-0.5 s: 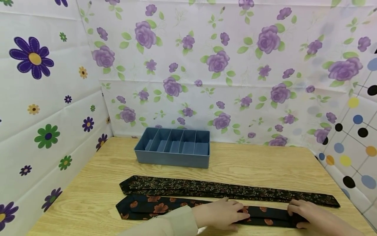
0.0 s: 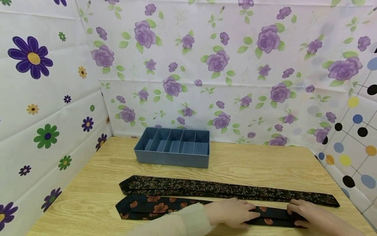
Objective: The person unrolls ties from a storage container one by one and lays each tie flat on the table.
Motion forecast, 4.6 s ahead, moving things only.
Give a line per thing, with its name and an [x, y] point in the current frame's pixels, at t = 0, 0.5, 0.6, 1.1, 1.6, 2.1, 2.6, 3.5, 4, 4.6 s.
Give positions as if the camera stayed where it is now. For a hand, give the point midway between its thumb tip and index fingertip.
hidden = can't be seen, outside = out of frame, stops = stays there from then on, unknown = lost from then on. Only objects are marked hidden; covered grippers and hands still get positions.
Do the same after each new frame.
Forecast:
navy tie with red flowers: [200, 203] [205, 205] [205, 205] [206, 205] [206, 205] [207, 205] [207, 205] [207, 206] stops
left hand: [250, 220] [260, 223] [260, 222] [259, 222] [260, 222] [260, 223] [257, 223] [252, 221] stops
right hand: [286, 220] [287, 221] [287, 221] [291, 220] [294, 221] [296, 222] [298, 223] [300, 223] [306, 223] [311, 220]

